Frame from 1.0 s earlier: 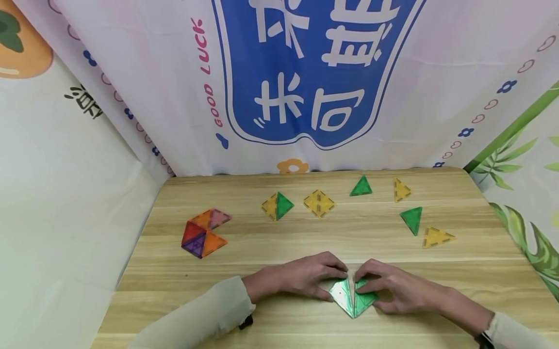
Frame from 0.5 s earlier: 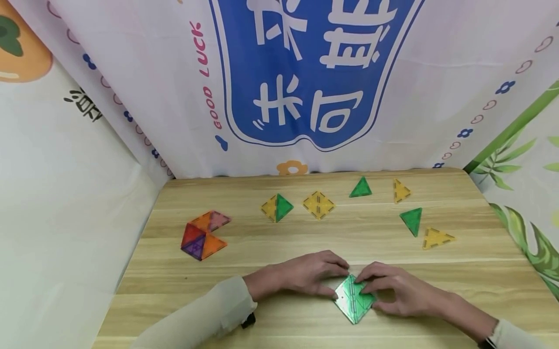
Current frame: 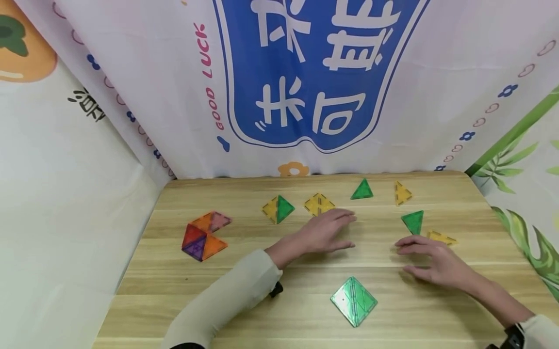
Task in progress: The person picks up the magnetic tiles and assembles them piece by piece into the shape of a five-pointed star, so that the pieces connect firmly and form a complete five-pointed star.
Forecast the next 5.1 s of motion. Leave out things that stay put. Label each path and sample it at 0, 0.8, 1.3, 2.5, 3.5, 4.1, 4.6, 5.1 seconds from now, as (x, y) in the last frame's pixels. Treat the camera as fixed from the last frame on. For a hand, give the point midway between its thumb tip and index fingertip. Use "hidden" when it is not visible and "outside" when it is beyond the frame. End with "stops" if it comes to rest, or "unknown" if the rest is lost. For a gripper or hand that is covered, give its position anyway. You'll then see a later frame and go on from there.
green triangular magnetic tile: (362, 191) (364, 188) (366, 194) (372, 231) (365, 244) (365, 263) stops
yellow triangular magnetic tile: (438, 238) (435, 243) (436, 244) (437, 248) (430, 249) (394, 255) (380, 263) (382, 263)
left hand: (348, 231) (367, 210) (369, 214) (365, 232) (357, 240) (356, 256) stops
right hand: (392, 262) (426, 246) (426, 244) (428, 245) (427, 240) (393, 247) (378, 256) (379, 257)

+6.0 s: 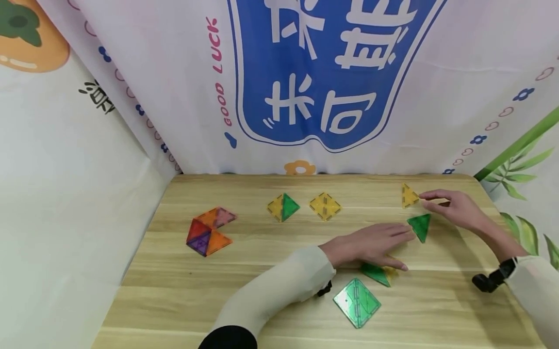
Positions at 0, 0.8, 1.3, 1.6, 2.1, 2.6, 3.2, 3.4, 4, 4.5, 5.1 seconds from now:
green triangular magnetic tile: (421, 226) (421, 225) (400, 222) (387, 217) (385, 217) (384, 217) (371, 219) (365, 221) (358, 224) stops
yellow triangular magnetic tile: (409, 196) (407, 197) (418, 200) (421, 204) (423, 204) (423, 205) (403, 214) (393, 216) (374, 222) stops
left hand: (403, 251) (412, 246) (394, 242) (381, 236) (380, 224) (379, 222) (366, 223) (361, 225) (355, 230) (353, 229) (336, 227)
right hand: (412, 200) (403, 194) (413, 198) (413, 208) (412, 211) (412, 213) (395, 220) (385, 224) (366, 230) (363, 232) (357, 228)

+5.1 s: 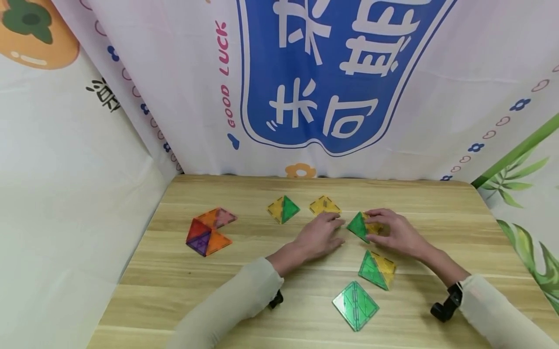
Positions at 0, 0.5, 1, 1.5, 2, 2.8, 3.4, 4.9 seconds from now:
multicolored five-triangle magnetic tile assembly: (210, 231) (210, 231) (210, 231) (212, 231) (213, 230) (236, 247) (274, 258) (307, 255)
left hand: (336, 230) (286, 224) (235, 220) (208, 217) (205, 220) (229, 237) (256, 253) (287, 250)
right hand: (357, 231) (323, 243) (275, 264) (235, 272) (216, 264) (243, 277) (287, 275) (310, 254)

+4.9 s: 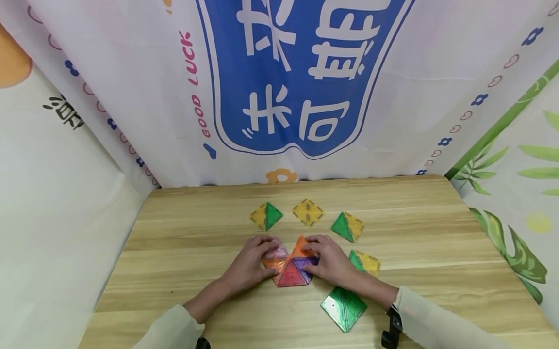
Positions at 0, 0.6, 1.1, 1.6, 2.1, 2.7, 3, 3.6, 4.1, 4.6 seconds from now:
left hand: (272, 257) (273, 261) (272, 262) (270, 258) (273, 258) (277, 258) (278, 259) (259, 225) (247, 212) (249, 215)
right hand: (295, 259) (294, 260) (294, 262) (297, 260) (294, 258) (291, 255) (290, 256) (275, 224) (266, 214) (263, 215)

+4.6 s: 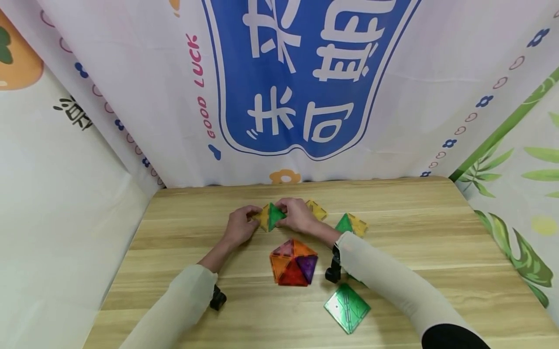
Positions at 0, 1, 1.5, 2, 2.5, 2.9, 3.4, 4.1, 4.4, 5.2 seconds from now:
yellow and green magnetic tile pair: (270, 217) (275, 224) (284, 232) (282, 237) (282, 240) (281, 241) (280, 241) (275, 255) stops
left hand: (253, 215) (258, 223) (267, 234) (267, 239) (268, 242) (262, 234) (276, 238) (265, 253) (269, 238) (286, 210)
right hand: (267, 216) (273, 220) (284, 227) (282, 233) (280, 236) (289, 239) (297, 260) (297, 254) (300, 241) (306, 215)

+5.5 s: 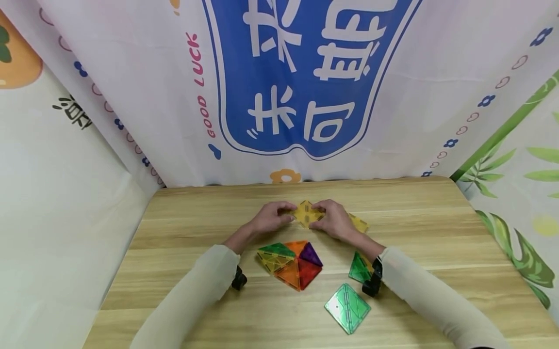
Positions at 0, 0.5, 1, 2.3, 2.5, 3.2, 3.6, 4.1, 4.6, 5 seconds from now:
multicolored five-triangle magnetic tile assembly: (298, 264) (298, 264) (298, 264) (298, 264) (298, 264) (297, 264) (294, 261) (292, 248) stops
yellow magnetic tile pair: (306, 214) (300, 215) (298, 220) (294, 237) (294, 237) (295, 237) (286, 238) (271, 239) stops
left hand: (288, 213) (286, 216) (280, 219) (279, 236) (278, 235) (288, 229) (279, 230) (260, 233) (266, 227) (297, 220)
right hand: (302, 217) (297, 219) (296, 219) (292, 235) (294, 236) (295, 262) (291, 256) (289, 241) (296, 233) (324, 225)

